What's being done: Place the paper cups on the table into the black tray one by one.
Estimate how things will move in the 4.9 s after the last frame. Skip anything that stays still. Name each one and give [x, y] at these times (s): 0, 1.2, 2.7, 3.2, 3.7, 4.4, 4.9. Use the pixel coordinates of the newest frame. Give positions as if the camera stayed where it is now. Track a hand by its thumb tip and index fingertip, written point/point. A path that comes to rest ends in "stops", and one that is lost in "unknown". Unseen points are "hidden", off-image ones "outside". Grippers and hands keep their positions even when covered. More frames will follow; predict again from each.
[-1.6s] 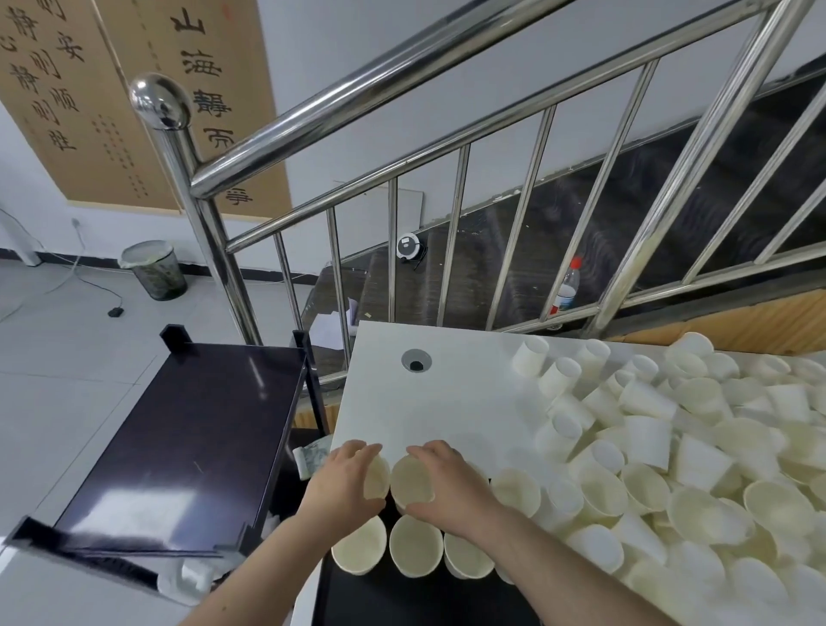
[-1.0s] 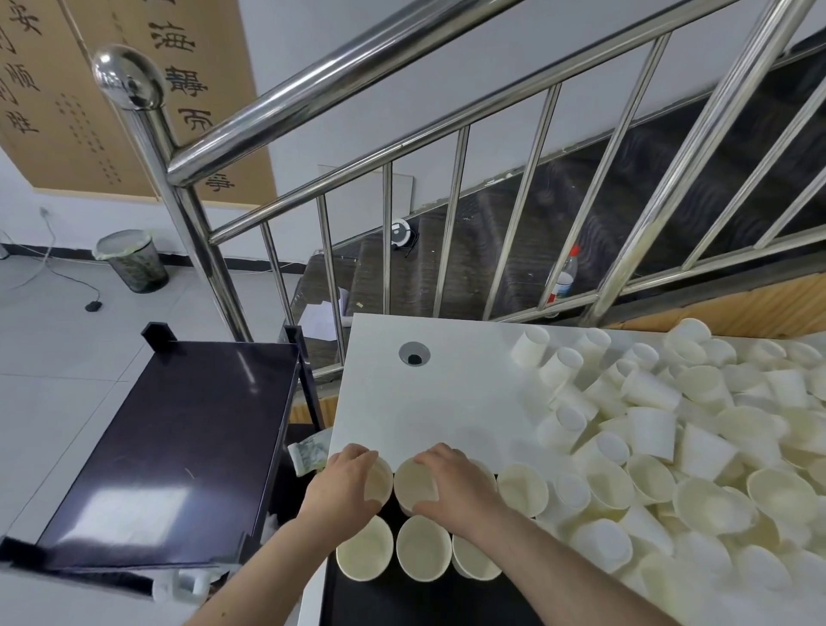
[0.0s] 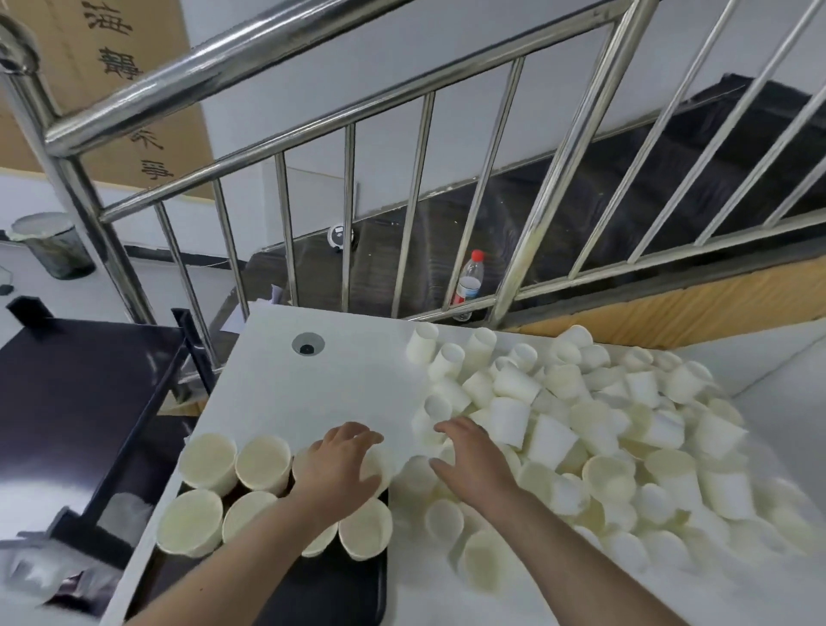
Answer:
white paper cup: [432, 416] [428, 414] [374, 411] [377, 415] [374, 397] [331, 437] [326, 463]
white paper cup: [449, 394] [449, 394] [424, 392] [410, 414] [416, 403] [382, 445] [369, 470]
left hand: [380, 468]/[384, 426] [398, 423]/[399, 393] [375, 414]/[382, 374] [377, 420]/[384, 379] [382, 402]/[377, 359] [345, 449]/[337, 393] [334, 474]/[338, 421]
right hand: [427, 451]/[433, 418] [422, 414]/[425, 396] [418, 398]/[433, 394] [403, 422]/[401, 381] [405, 411]/[405, 367] [373, 461]/[369, 407] [364, 477]/[364, 426]

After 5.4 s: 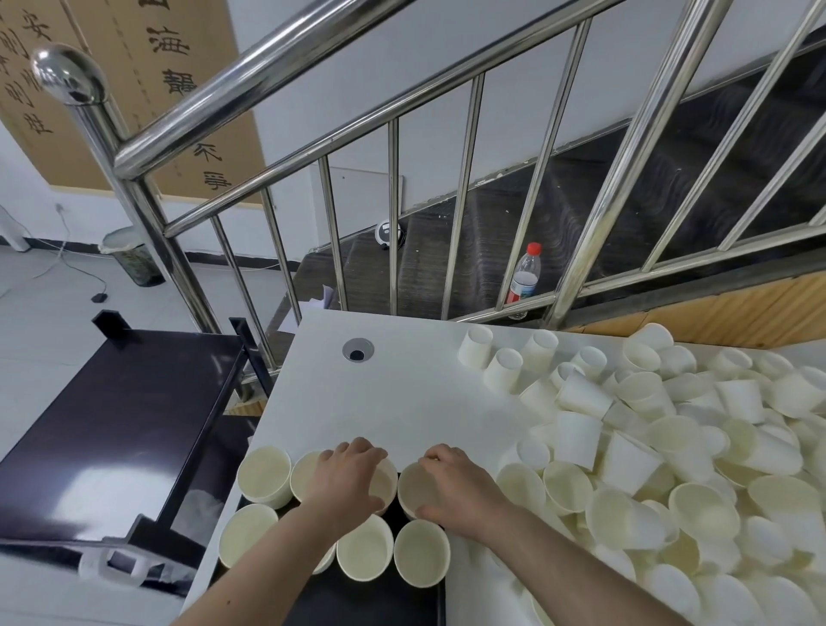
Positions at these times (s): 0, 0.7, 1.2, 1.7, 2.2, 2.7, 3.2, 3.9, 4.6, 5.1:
white paper cup: [475, 346] [475, 346] [475, 346] [470, 347] [454, 358] [445, 359] [431, 392] [461, 363] [433, 391] [429, 392]
white paper cup: [502, 369] [502, 369] [502, 369] hidden hidden hidden [491, 377] [486, 365] [479, 398] [472, 399]
left hand: [381, 493]/[388, 443] [444, 444]/[444, 412] [445, 386]/[446, 362] [445, 363]/[446, 341] [446, 365]/[435, 333] [451, 363]/[438, 324] [429, 398]/[437, 356] [471, 372]/[461, 327] [440, 399]/[443, 358] [433, 395]/[435, 358]
right hand: [420, 503]/[418, 457] [486, 451]/[486, 423] [478, 371]/[478, 347] [475, 350]/[467, 324] [458, 343]/[459, 328] [476, 343]/[474, 340] [498, 371]/[491, 353] [485, 337]/[478, 343] [496, 397]/[485, 387] [468, 409]/[460, 375]

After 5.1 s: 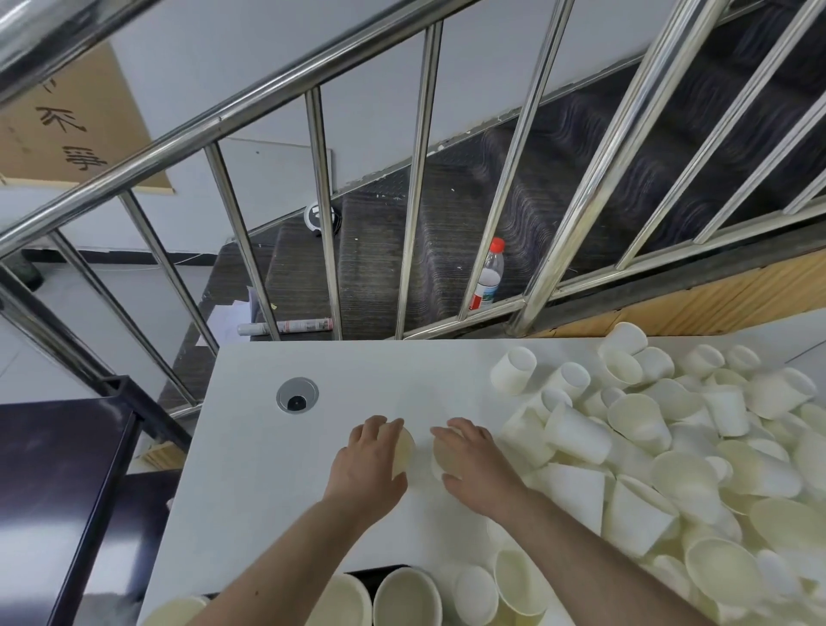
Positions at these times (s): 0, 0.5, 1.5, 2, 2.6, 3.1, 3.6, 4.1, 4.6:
white paper cup: [396, 452] [366, 499] outside outside outside outside stops
white paper cup: [449, 453] [446, 502] outside outside outside outside stops
white paper cup: [576, 496] [576, 496] [576, 496] [576, 496] [576, 496] [576, 496] [576, 496] [576, 496] [559, 485]
left hand: [403, 464]/[400, 411] [378, 523]/[367, 446] outside/[125, 584] outside/[182, 569] outside/[193, 568] outside/[300, 557] outside/[491, 577] [537, 604]/[520, 526] [525, 527]/[513, 467]
right hand: [447, 471]/[432, 423] [434, 522]/[421, 452] outside/[226, 586] outside/[233, 577] outside/[240, 574] outside/[324, 562] outside/[543, 561] [591, 552]/[608, 485] [555, 489]/[583, 448]

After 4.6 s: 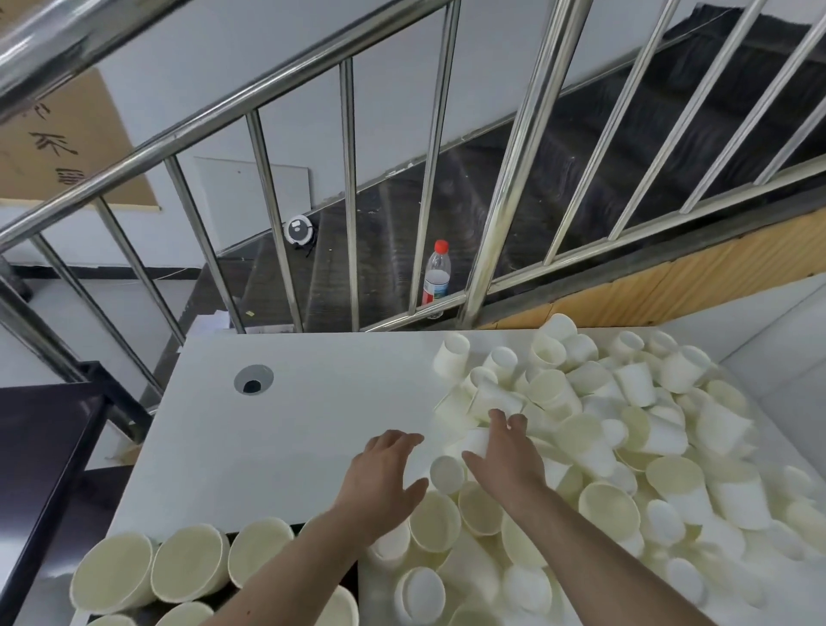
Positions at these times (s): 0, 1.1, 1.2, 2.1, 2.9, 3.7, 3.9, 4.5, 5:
white paper cup: [472, 445] [423, 441] [418, 442] [410, 452] [325, 513] [265, 540] [272, 544] [273, 544] [257, 546]
white paper cup: [496, 401] [498, 407] [489, 405] [461, 417] [382, 503] [315, 551] [314, 560] [316, 561] [325, 562]
left hand: [427, 471]/[423, 424] [444, 451]/[409, 403] [441, 453]/[404, 403] [434, 467]/[402, 410] [337, 543]/[319, 462] [265, 568]/[268, 485] [276, 577]/[273, 494] [278, 566]/[285, 501] [405, 520]/[400, 466]
right hand: [466, 447]/[494, 413] [481, 450]/[477, 392] [485, 434]/[484, 380] [459, 445]/[462, 374] [374, 542]/[366, 459] [314, 578]/[312, 494] [311, 578]/[310, 500] [319, 572]/[315, 502] [455, 496]/[454, 450]

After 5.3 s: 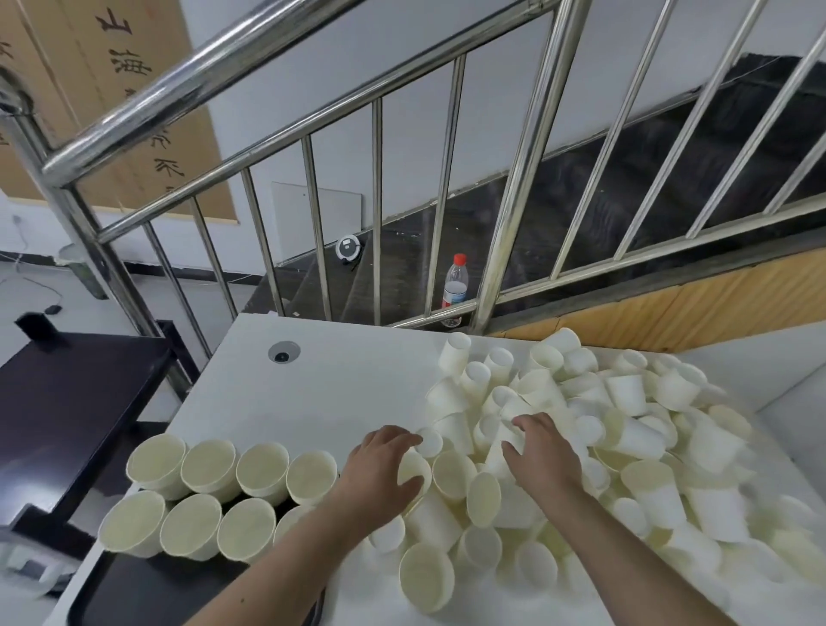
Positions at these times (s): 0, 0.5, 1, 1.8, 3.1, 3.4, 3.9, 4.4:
white paper cup: [506, 450] [499, 446] [407, 420] [344, 426] [338, 438] [292, 464] [170, 486] [154, 509]
white paper cup: [412, 472] [412, 472] [412, 472] [402, 477] [394, 452] [341, 477] [213, 505] [178, 520]
left hand: [423, 473]/[423, 429] [420, 462]/[417, 422] [409, 449]/[401, 379] [348, 434]/[345, 380] [341, 454]/[335, 395] [292, 491]/[286, 423] [152, 511]/[150, 444] [116, 528]/[131, 458]
right hand: [505, 435]/[515, 416] [507, 430]/[507, 437] [417, 432]/[413, 432] [396, 487]/[383, 445] [378, 466]/[374, 412] [327, 494]/[320, 433] [183, 532]/[191, 462] [147, 541]/[162, 475]

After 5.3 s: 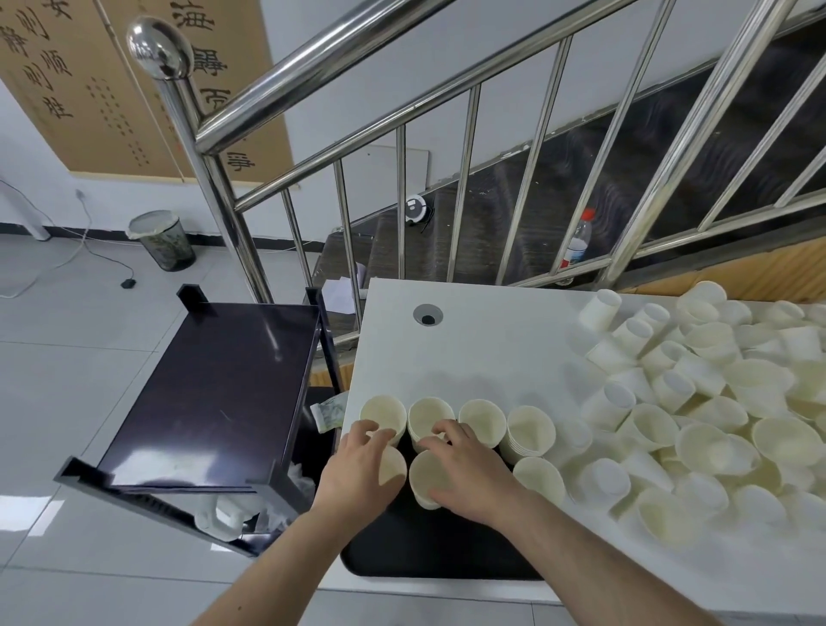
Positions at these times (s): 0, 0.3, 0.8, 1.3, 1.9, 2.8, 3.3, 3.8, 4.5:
white paper cup: [386, 470] [364, 471] stops
white paper cup: [570, 439] [570, 439] [570, 439] [572, 435] [574, 376] [524, 381] [519, 383] [564, 357] [521, 382]
white paper cup: [608, 404] [608, 404] [608, 404] [608, 404] [609, 403] [612, 400] [580, 382] [584, 367] [569, 391]
left hand: [403, 469]/[393, 422] [457, 447]/[450, 411] [592, 455]/[579, 419] [567, 416]/[562, 384] [584, 395]/[552, 337] [535, 390]/[521, 349] [547, 392]/[522, 348] [583, 372]/[569, 331] [544, 387]/[530, 347]
right hand: [434, 479]/[416, 435] [483, 455]/[461, 417] [624, 457]/[601, 416] [588, 443]/[566, 403] [596, 359]/[590, 358] [622, 403]/[601, 373] [598, 362]/[598, 352] [598, 345]/[586, 355] [595, 385]/[578, 375]

